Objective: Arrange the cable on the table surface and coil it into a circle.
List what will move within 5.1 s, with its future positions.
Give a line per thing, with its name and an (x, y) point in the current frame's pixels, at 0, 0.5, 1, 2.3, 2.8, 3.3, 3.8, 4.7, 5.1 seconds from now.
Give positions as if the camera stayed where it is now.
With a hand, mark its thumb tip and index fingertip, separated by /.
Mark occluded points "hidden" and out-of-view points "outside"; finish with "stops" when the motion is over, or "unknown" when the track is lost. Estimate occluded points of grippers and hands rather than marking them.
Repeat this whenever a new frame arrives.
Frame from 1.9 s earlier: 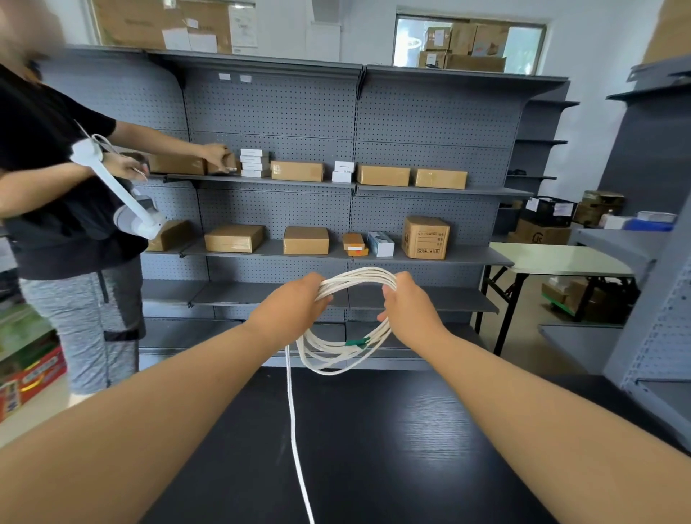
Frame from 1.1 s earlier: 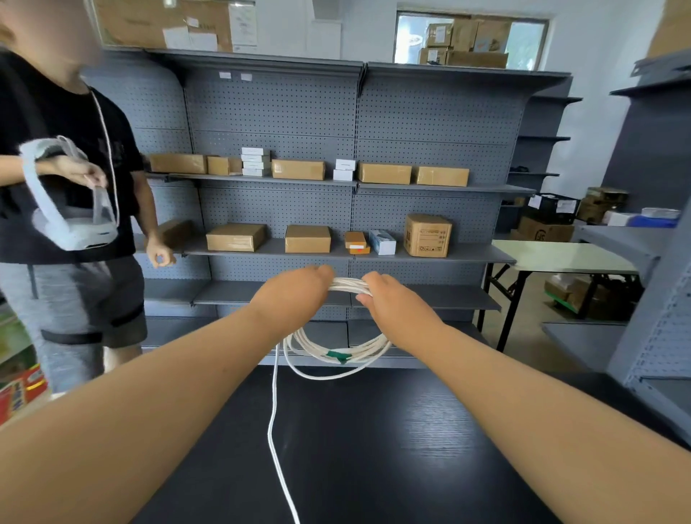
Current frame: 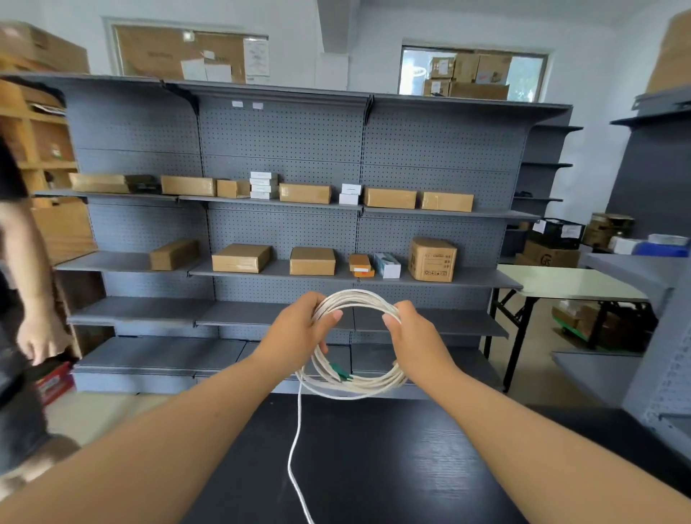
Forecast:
white cable with green tape: (355, 344) (351, 348) (360, 349) (356, 364) (364, 354) (344, 352) (342, 359) (354, 348) (356, 351)
left hand: (338, 310)/(332, 316) (340, 298)/(326, 303) (350, 310)/(339, 317) (356, 307)/(351, 318) (353, 322)/(344, 321) (346, 310)/(334, 310) (354, 317)/(340, 322) stops
right hand: (384, 311)/(389, 323) (368, 311)/(373, 303) (373, 307)/(378, 315) (366, 307)/(370, 311) (391, 295)/(390, 304) (366, 313)/(365, 290) (368, 311)/(374, 317) (368, 311)/(381, 270) (370, 305)/(380, 306)

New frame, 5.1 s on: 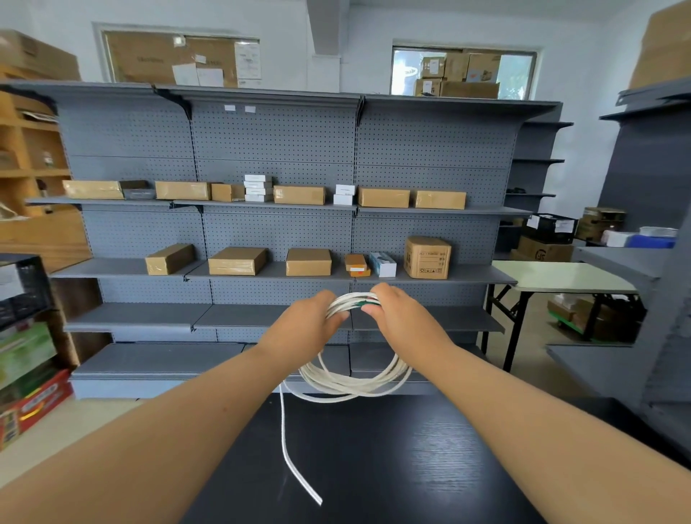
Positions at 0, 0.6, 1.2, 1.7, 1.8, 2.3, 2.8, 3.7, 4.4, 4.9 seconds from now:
white cable with green tape: (350, 347) (354, 340) (341, 353) (347, 356) (348, 353) (347, 354) (343, 354) (355, 346) (332, 367) (342, 342)
left hand: (345, 310)/(331, 315) (332, 301)/(318, 314) (343, 312)/(325, 313) (340, 309)/(330, 307) (340, 311)/(327, 305) (321, 306)/(315, 309) (323, 299)/(320, 304) (336, 314)/(323, 318) (335, 326)/(328, 324) (311, 312)/(312, 314)
right hand: (362, 301)/(373, 302) (373, 298)/(377, 291) (353, 319)/(351, 294) (358, 307)/(361, 310) (364, 303)/(364, 307) (368, 306)/(368, 313) (359, 311)/(361, 286) (378, 300)/(380, 311) (353, 315)/(351, 312) (375, 299)/(369, 295)

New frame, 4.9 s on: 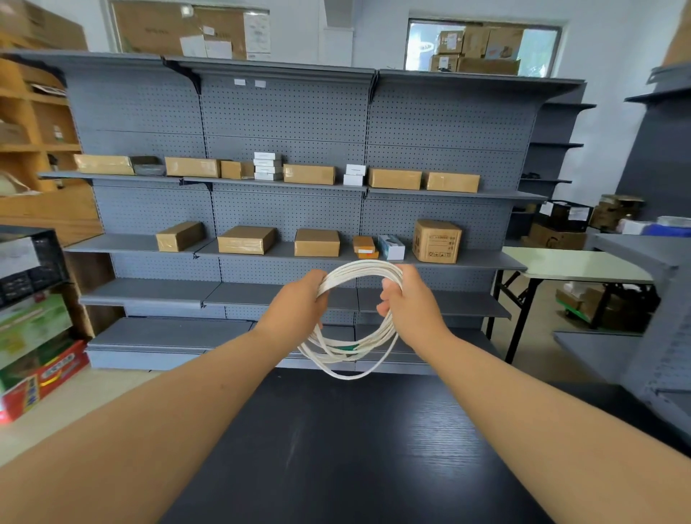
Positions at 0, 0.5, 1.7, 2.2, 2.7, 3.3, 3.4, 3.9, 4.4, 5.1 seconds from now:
white cable with green tape: (353, 318) (342, 326) (357, 320) (355, 289) (343, 283) (333, 297) (334, 298) (327, 326) (327, 352) (317, 379)
left hand: (323, 286)/(324, 289) (323, 285)/(325, 286) (347, 292)/(317, 253) (375, 361)/(357, 271) (333, 307)/(340, 242) (319, 322)/(323, 260) (315, 326)/(316, 286) (326, 319)/(325, 304) (308, 352)/(314, 341) (295, 376)/(295, 368)
right hand: (387, 276)/(382, 272) (369, 296)/(371, 272) (386, 283)/(381, 282) (391, 259)/(384, 258) (372, 262)/(368, 265) (360, 283)/(361, 284) (361, 287)/(362, 286) (332, 369)/(345, 313) (347, 353)/(353, 346) (351, 377)/(347, 368)

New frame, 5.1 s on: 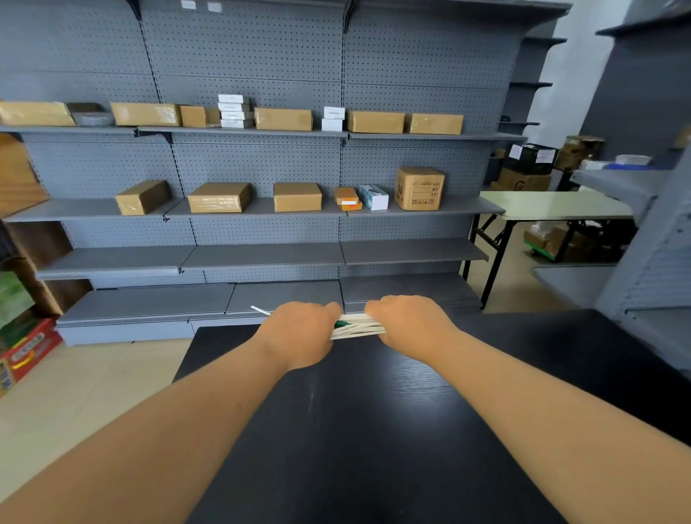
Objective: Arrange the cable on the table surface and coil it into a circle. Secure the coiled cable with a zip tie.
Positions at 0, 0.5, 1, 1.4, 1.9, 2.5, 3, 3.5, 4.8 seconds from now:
white cable with green tape: (348, 326) (351, 339) (357, 327) (355, 332) (413, 345) (511, 375) (520, 394) (518, 392) (462, 383)
white zip tie: hidden (597, 411) (597, 411) (597, 411) (597, 411) (597, 411) (608, 432) (599, 433) (494, 408)
left hand: (325, 325)/(324, 317) (330, 335)/(326, 331) (327, 323)/(332, 316) (335, 330)/(331, 321) (398, 342)/(390, 335) (495, 372)/(486, 370) (508, 392)/(499, 391) (508, 392)/(500, 390) (451, 389)/(446, 389)
right hand: (382, 321)/(375, 313) (378, 339)/(389, 334) (391, 323)/(392, 316) (387, 329)/(400, 323) (437, 346)/(450, 339) (556, 385)/(550, 353) (591, 414)/(601, 419) (589, 420)/(591, 419) (483, 402)/(487, 396)

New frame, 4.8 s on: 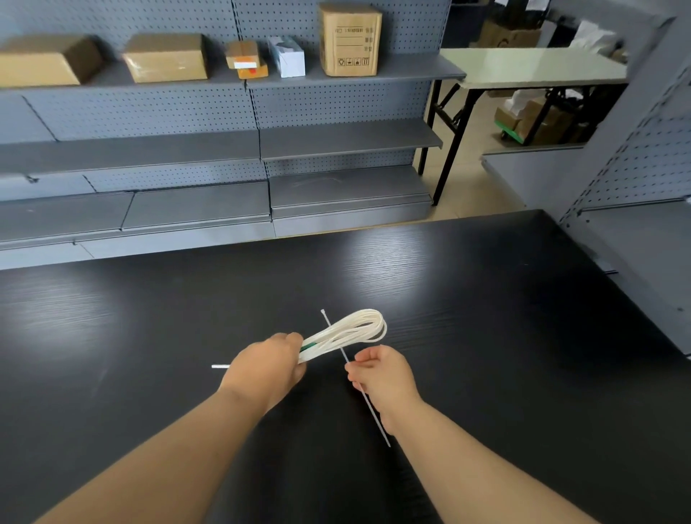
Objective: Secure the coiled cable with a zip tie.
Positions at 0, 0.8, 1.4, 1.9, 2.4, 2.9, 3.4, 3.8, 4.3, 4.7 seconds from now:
white cable with green tape: (320, 344) (303, 373) (303, 372) (302, 372) (301, 372) (300, 372) (301, 372) (299, 373) stops
white zip tie: (356, 378) (316, 395) (314, 404) (309, 388) (303, 382) (298, 379) (302, 374) (303, 373) (305, 363) (306, 360)
left hand: (301, 354)/(292, 355) (302, 379)/(289, 365) (300, 378)/(288, 368) (300, 377)/(288, 369) (299, 376)/(290, 368) (297, 377)/(289, 368) (296, 380)/(291, 366) (295, 377)/(292, 365) (300, 377)/(291, 364) (301, 381)/(291, 365)
right hand: (348, 366)/(353, 358) (327, 390)/(328, 384) (331, 407)/(315, 393) (315, 399)/(304, 389) (312, 387)/(311, 378) (305, 387)/(302, 389) (313, 371)/(312, 378) (314, 370)/(313, 361) (323, 362)/(322, 368) (317, 356)/(316, 367)

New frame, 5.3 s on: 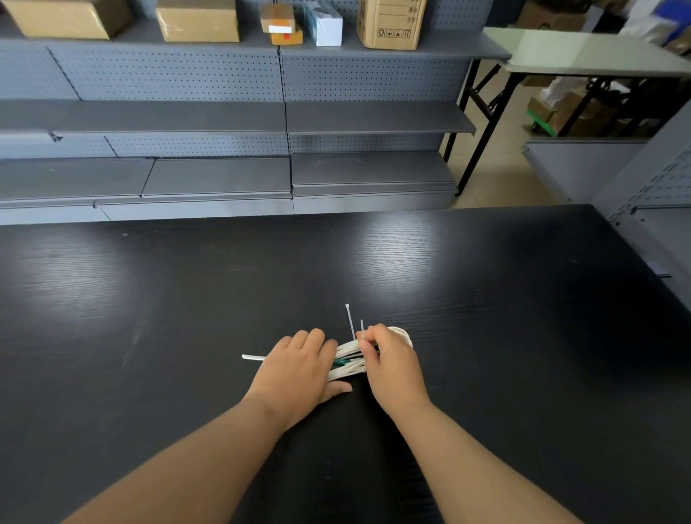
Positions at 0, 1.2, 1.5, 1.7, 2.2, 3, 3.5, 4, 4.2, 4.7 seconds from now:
left hand: (352, 382)/(324, 359) (344, 319)/(336, 335) (333, 325)/(339, 340) (341, 318)/(346, 327) (351, 326)/(352, 327) (349, 328)/(354, 330) (348, 330)/(354, 333) (349, 331)/(357, 336) (347, 330)/(356, 335) (349, 338)/(360, 345)
right hand: (362, 338)/(357, 341) (361, 338)/(356, 344) (360, 337)/(357, 345) (360, 335)/(355, 338) (353, 335)/(349, 334) (351, 347)/(345, 342) (350, 348)/(347, 343) (351, 340)/(349, 341) stops

